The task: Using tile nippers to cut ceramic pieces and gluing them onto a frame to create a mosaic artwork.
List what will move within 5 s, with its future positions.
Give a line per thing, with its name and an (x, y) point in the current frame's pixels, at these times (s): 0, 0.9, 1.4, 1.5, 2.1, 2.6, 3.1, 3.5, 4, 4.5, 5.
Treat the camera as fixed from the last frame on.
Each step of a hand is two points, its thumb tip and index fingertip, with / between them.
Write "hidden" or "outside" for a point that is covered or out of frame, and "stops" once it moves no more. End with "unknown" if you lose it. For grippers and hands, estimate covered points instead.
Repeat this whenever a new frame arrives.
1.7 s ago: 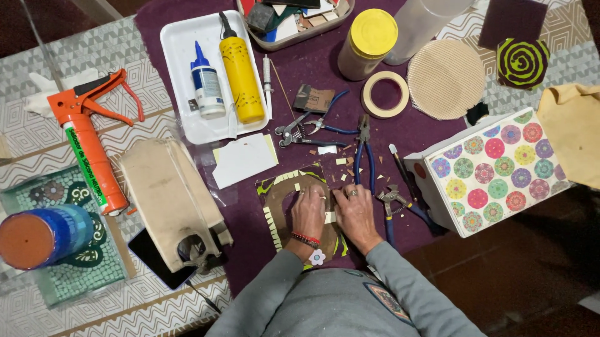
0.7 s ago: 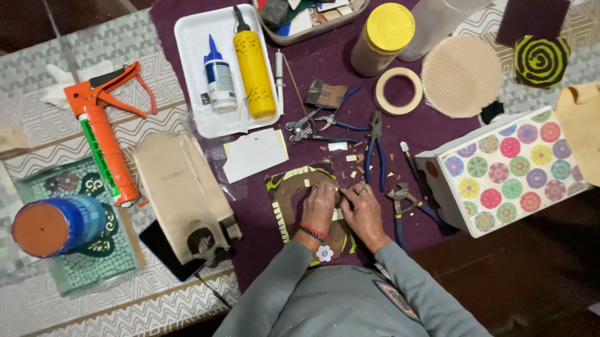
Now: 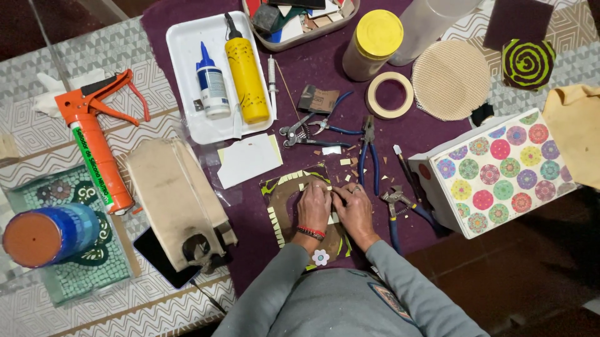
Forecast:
larger cream square tile: (334, 218) (334, 218) (334, 218) (334, 218) (334, 218) (334, 218) (334, 218) (334, 218) (338, 212) (308, 198) (329, 202)
left hand: (327, 192)/(325, 190) (327, 191)/(324, 189) (325, 190)/(323, 188) (326, 191)/(323, 188) (317, 195)/(313, 190) (303, 190)/(305, 185) (326, 221)/(326, 210) (328, 217)/(332, 207) (340, 214)/(341, 202) (310, 206)/(304, 188) (318, 207)/(320, 198)
right hand: (334, 196)/(333, 190) (336, 196)/(332, 190) (338, 197)/(332, 189) (338, 197)/(332, 190) (344, 168)/(341, 163) (357, 169)/(351, 163) (353, 178)/(346, 171) (362, 182)/(359, 173) (355, 195)/(349, 182) (365, 199)/(359, 188) (341, 200)/(342, 191)

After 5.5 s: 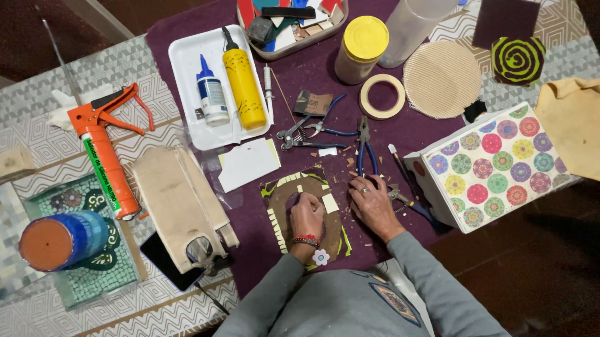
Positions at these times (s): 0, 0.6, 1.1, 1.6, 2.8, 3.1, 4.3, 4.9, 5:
larger cream square tile: (330, 203) (330, 203) (332, 207) (333, 210) (357, 181) (364, 176) stops
left hand: (320, 209)/(318, 207) (328, 212)/(320, 199) (329, 215)/(322, 200) (331, 220)/(322, 204) (340, 194)/(347, 178) (348, 188)/(352, 174) (364, 164)/(364, 164) (336, 158)/(343, 153) (339, 159)/(346, 157)
right hand: (352, 198)/(351, 191) (355, 209)/(354, 203) (357, 196)/(351, 182) (353, 195)/(346, 185) (387, 185)/(382, 177) (388, 185)/(391, 178) (385, 182)/(382, 174) (385, 168)/(383, 161) (384, 162)/(380, 156)

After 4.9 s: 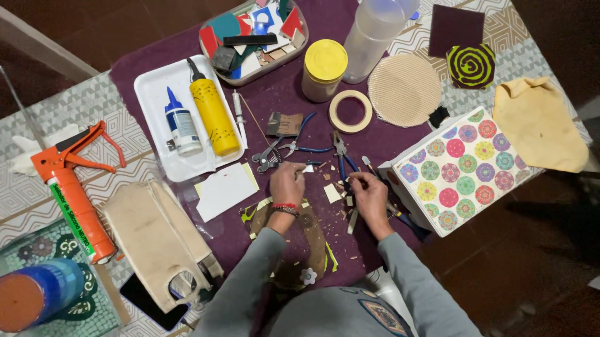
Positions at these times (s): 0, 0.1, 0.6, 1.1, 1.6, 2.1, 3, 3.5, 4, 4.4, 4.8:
left hand: (305, 177)/(311, 172) (308, 177)/(316, 175) (315, 187)/(315, 189) (273, 174)/(279, 167) (285, 178)/(292, 174) (292, 174)/(293, 173) (294, 175)/(296, 163) (273, 181)/(272, 166) (330, 202)/(333, 190) (349, 209)/(349, 200) (350, 211)/(348, 204)
right hand: (351, 184)/(348, 177) (351, 178)/(346, 172) (349, 191)/(343, 184) (328, 177)/(327, 176) (326, 182)/(325, 181) (323, 187)/(319, 182) (331, 179)/(340, 155) (348, 186)/(347, 170) (374, 221)/(373, 213) (351, 230)/(361, 217) (362, 229)/(367, 219)

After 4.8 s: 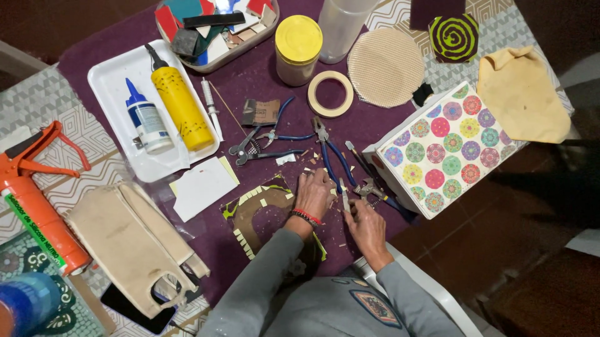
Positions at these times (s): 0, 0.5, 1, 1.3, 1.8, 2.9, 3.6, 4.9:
pen-style glass cutter: (364, 166) (364, 166) (364, 166) (364, 166) (362, 163) (353, 214) (351, 217) (348, 219)
small cream tile piece: hidden (310, 197) (321, 203) (321, 203) (322, 202) hidden (328, 202) (324, 207)
left hand: (333, 197)/(332, 189) (305, 194)/(313, 190) (315, 201)/(321, 197) (320, 207)/(321, 196) (317, 206)/(321, 195) (324, 207)/(326, 209) (323, 207)/(321, 199) (321, 232)/(331, 220)
right hand: (346, 214)/(350, 204) (329, 216)/(323, 209) (339, 205)/(331, 199) (372, 210)/(369, 198) (365, 166)/(365, 162) (355, 226)/(352, 213) (356, 234)/(345, 211) (348, 225)/(339, 216)

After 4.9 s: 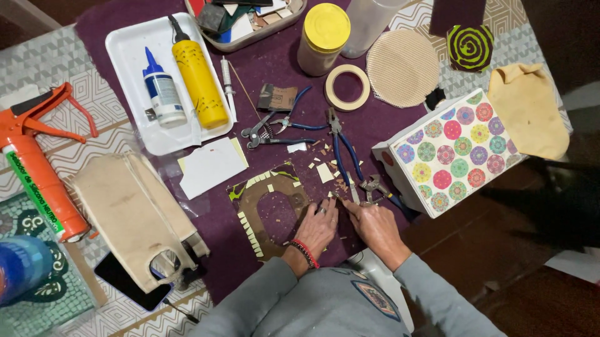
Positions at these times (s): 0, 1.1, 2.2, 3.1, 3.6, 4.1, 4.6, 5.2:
pen-style glass cutter: (353, 210) (349, 213) (354, 225) (353, 227) (353, 226) (346, 177) (317, 142) (325, 143)
small cream tile piece: (331, 196) (328, 199) (327, 197) (326, 199) (325, 195) (327, 194) (320, 183) (309, 181)
left hand: (326, 220)/(336, 209) (331, 218)/(332, 214) (331, 217)/(332, 210) (330, 216)/(329, 210) (328, 215)/(330, 207) (327, 210)/(330, 206) (326, 196)/(325, 200) (303, 186)/(299, 175)
right hand: (354, 215)/(345, 206) (350, 216)/(341, 207) (346, 206)/(341, 207) (347, 211)/(345, 212) (350, 211)/(342, 207) (356, 183)/(348, 162) (324, 156)/(320, 141) (339, 164)/(350, 160)

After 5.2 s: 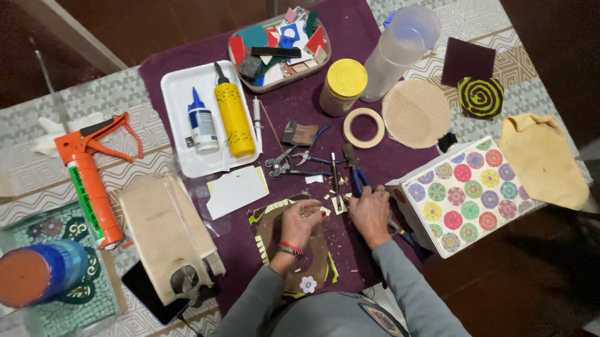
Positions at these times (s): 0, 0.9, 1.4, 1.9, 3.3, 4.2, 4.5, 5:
large blue-handled pliers: (355, 174) (366, 238) (364, 233) (365, 234) (367, 219) (360, 191) stops
tile nippers with blue and yellow handles: (396, 228) (396, 228) (396, 228) (396, 228) (396, 228) (396, 228) (396, 228) (400, 240)
small cream tile piece: (325, 212) (339, 202) (342, 199) (347, 201) (336, 190) (337, 194) (345, 198) (353, 207)
left hand: (319, 217)/(316, 205) (332, 200)/(335, 195) (339, 203)/(340, 197) (344, 205)/(346, 199) (332, 189)/(333, 183) (335, 201)/(332, 189) (343, 206)/(345, 195) (348, 210)/(350, 201)
right hand: (355, 198)/(365, 195) (365, 261)/(358, 257) (365, 257)/(377, 272) (363, 259)/(372, 262) (372, 252)/(357, 228) (367, 232)/(378, 213) (380, 265)/(421, 243) (421, 273)/(420, 251)

